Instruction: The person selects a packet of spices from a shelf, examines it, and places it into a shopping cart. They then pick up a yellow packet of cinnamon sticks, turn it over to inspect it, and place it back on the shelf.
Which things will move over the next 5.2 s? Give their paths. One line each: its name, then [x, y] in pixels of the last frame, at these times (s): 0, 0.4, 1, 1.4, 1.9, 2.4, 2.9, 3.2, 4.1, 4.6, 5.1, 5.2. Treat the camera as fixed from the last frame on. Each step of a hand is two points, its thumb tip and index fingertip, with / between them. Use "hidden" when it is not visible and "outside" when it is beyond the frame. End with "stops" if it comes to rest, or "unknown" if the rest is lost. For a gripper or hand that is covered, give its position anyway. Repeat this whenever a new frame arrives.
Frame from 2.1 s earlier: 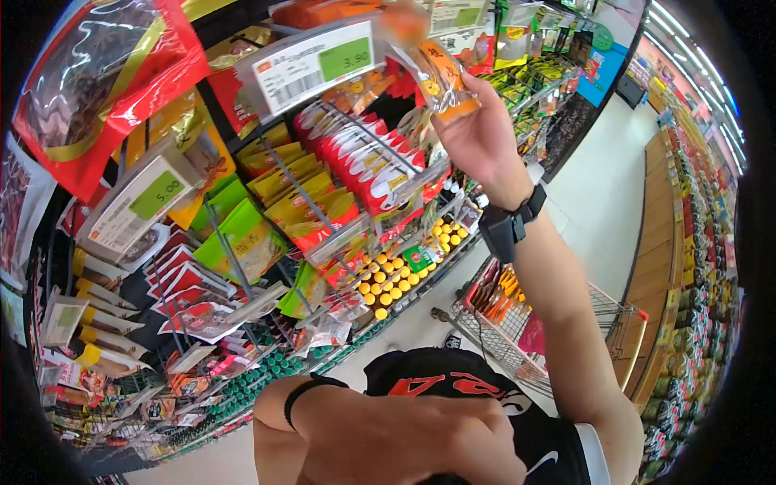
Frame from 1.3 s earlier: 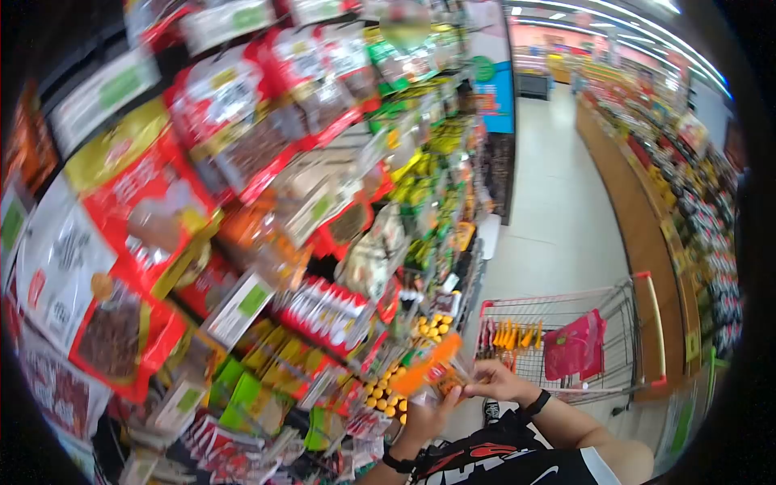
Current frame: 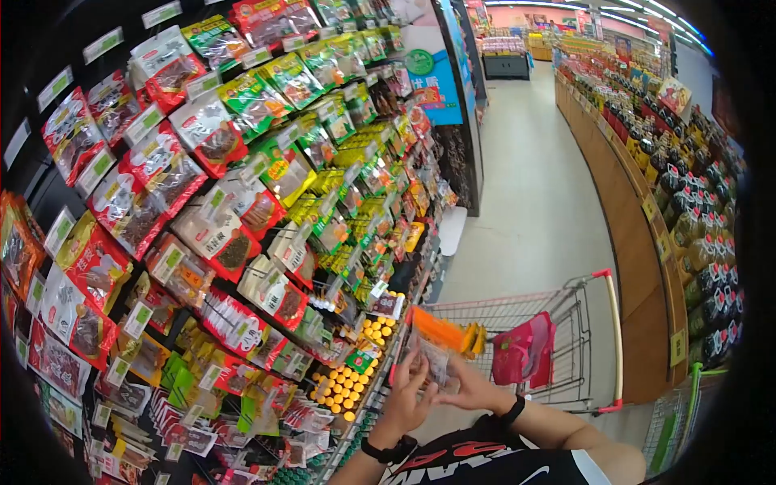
orange-topped clear cinnamon packet: [434, 349] [476, 350] [509, 345] [448, 351] [408, 356] [436, 370] [469, 375] [463, 379] [453, 376] stops
left hand: [438, 387]/[427, 360] [476, 382]/[474, 365] [502, 371]/[497, 355] [442, 365]/[425, 346] [395, 366]/[394, 355] [415, 376]/[426, 357] [411, 400]/[416, 386] [418, 391]/[419, 381] [418, 395]/[416, 388] stops
right hand: [432, 396]/[436, 351] [494, 375]/[485, 366] [496, 375]/[510, 344] [452, 366]/[455, 357] [422, 352]/[424, 350] [437, 375]/[440, 365] [475, 382]/[476, 383] [466, 383]/[471, 377] [454, 374]/[457, 373] [451, 374]/[457, 371] stops

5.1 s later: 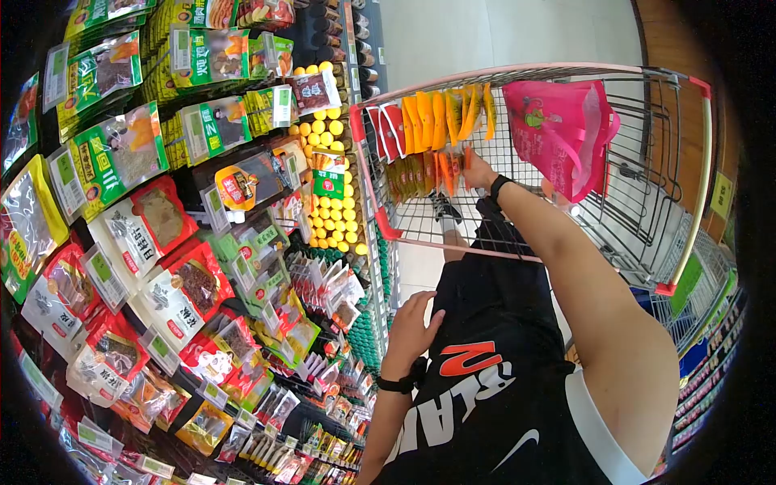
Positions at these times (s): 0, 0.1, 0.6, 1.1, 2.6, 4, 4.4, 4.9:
orange-topped clear cinnamon packet: hidden hidden hidden hidden [137, 399] [446, 385] [502, 388] [501, 347]
left hand: [443, 312]/[434, 294] [442, 312]/[433, 294] [439, 312]/[431, 294] [404, 325]/[396, 307] [392, 313]/[398, 312] [437, 379]/[418, 359] [514, 388]/[507, 370] [508, 382]/[507, 350]
right hand: [454, 167]/[464, 150] [454, 168]/[463, 149] [462, 174]/[467, 156] [465, 191]/[462, 191] [136, 405]/[135, 400] [470, 396]/[450, 371] [545, 403]/[514, 385] [529, 357]/[530, 347]

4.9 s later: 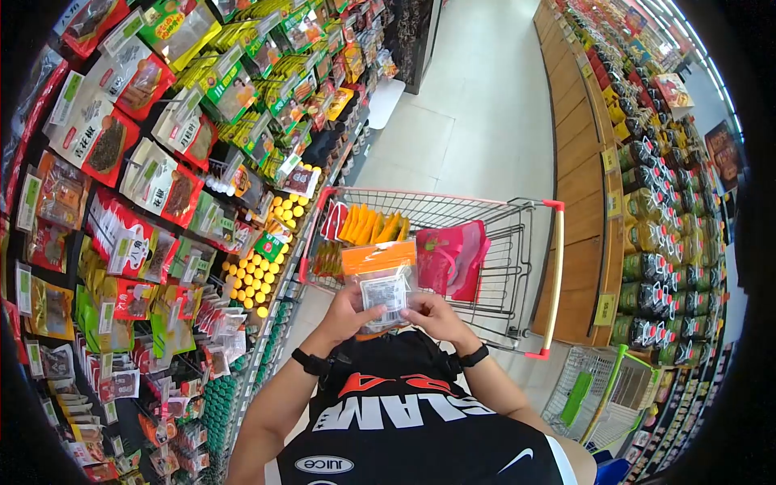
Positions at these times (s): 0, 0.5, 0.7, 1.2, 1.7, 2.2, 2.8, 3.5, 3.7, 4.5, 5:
orange-topped clear cinnamon packet: [382, 286] [318, 260] [290, 256] [308, 247] [310, 267] [333, 277] [405, 260] [382, 265] stops
left hand: [386, 311]/[387, 286] [318, 286]/[320, 265] [290, 276]/[293, 263] [296, 267]/[301, 257] [304, 280]/[309, 265] [333, 287]/[336, 276] [348, 282]/[343, 271] [314, 321]/[313, 317] [318, 317]/[316, 312] stops
right hand: [403, 313]/[402, 315] [326, 294]/[334, 288] [295, 271]/[299, 252] [309, 256]/[318, 239] [316, 272]/[324, 268] [336, 279]/[335, 267] [417, 267]/[415, 254] [381, 266]/[387, 258] [377, 272]/[379, 257] [379, 276]/[382, 255] [380, 269]/[384, 254]

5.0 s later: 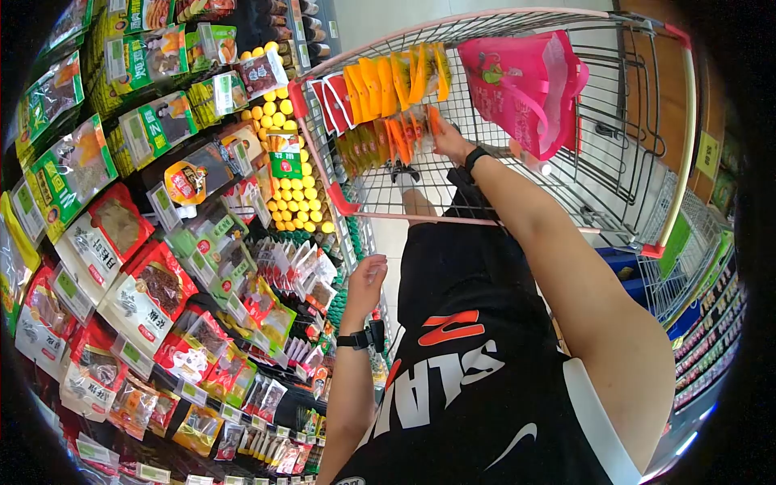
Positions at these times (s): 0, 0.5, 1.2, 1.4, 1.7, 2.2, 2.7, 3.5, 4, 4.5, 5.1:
left hand: [385, 267]/[384, 259] [388, 269]/[384, 258] [393, 275]/[390, 266] [393, 273]/[390, 264] [395, 278]/[392, 269] [396, 283]/[393, 275] [400, 273]/[397, 266] [397, 272]/[395, 265] [396, 280]/[393, 273] [388, 294]/[385, 286] [348, 280]/[351, 277]
right hand: [433, 137]/[428, 109] [428, 140]/[429, 115] [423, 132]/[429, 132] [428, 135]/[427, 132] [442, 134]/[442, 135] [432, 138]/[437, 134] [437, 138]/[439, 134] [424, 161]/[421, 132] [422, 142]/[433, 131] [418, 143]/[426, 130] [361, 194]/[367, 180]

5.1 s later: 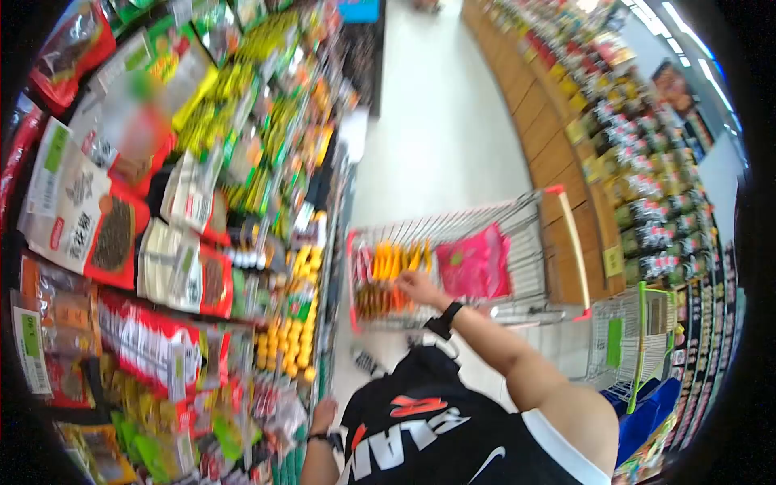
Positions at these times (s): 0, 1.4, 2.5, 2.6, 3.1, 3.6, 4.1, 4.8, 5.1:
orange-topped clear cinnamon packet: [63, 313] [64, 336] [65, 374] [70, 375] [162, 387] [303, 381] [337, 368] [361, 335] [380, 329]
left hand: [334, 404]/[336, 404] [316, 401]/[316, 399] [316, 386]/[316, 388] [317, 386]/[316, 388] [317, 392]/[316, 394] [329, 389]/[311, 362] [343, 369]/[338, 351] [366, 360]/[357, 340] [377, 337]/[362, 323]
right hand: [395, 286]/[396, 284] [88, 319]/[88, 326] [85, 357]/[70, 344] [97, 359]/[81, 345] [216, 356]/[192, 333] [328, 369]/[326, 377] [363, 369]/[361, 356] [367, 368]/[357, 337] [395, 338]/[388, 331]

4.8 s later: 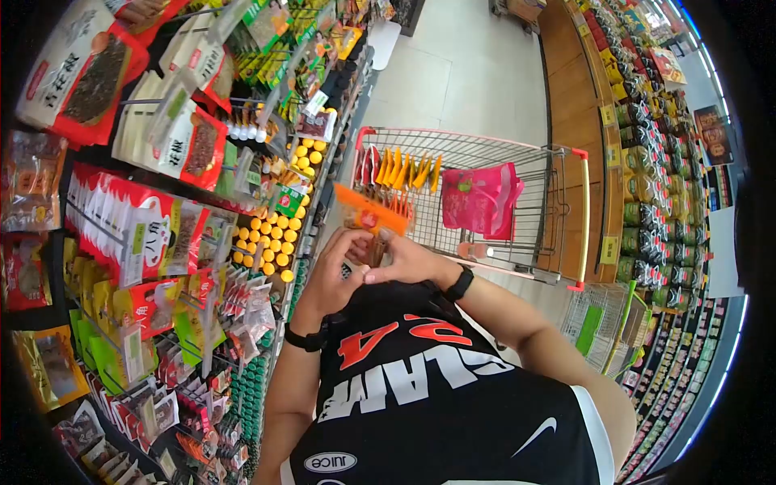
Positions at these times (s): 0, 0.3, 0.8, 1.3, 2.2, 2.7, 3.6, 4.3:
orange-topped clear cinnamon packet: [370, 224] [376, 235] [411, 224] [439, 223] [416, 216] [413, 218] [390, 218] [390, 218]
wire shopping cart with red trim: [470, 202] [470, 202] [470, 202] [470, 202] [470, 202] [470, 202] [466, 204] [446, 204]
left hand: [364, 261]/[359, 234] [381, 237]/[367, 216] [434, 227]/[426, 228] [458, 235]/[454, 223] [399, 270]/[395, 270] [392, 267]/[388, 267] [369, 245]/[369, 241] [334, 241]/[335, 233]
right hand: [365, 271]/[359, 232] [398, 245]/[392, 235] [438, 217]/[440, 211] [454, 218]/[450, 210] [420, 207]/[418, 201] [414, 215]/[416, 208] [453, 273]/[451, 268] [419, 272]/[417, 271]

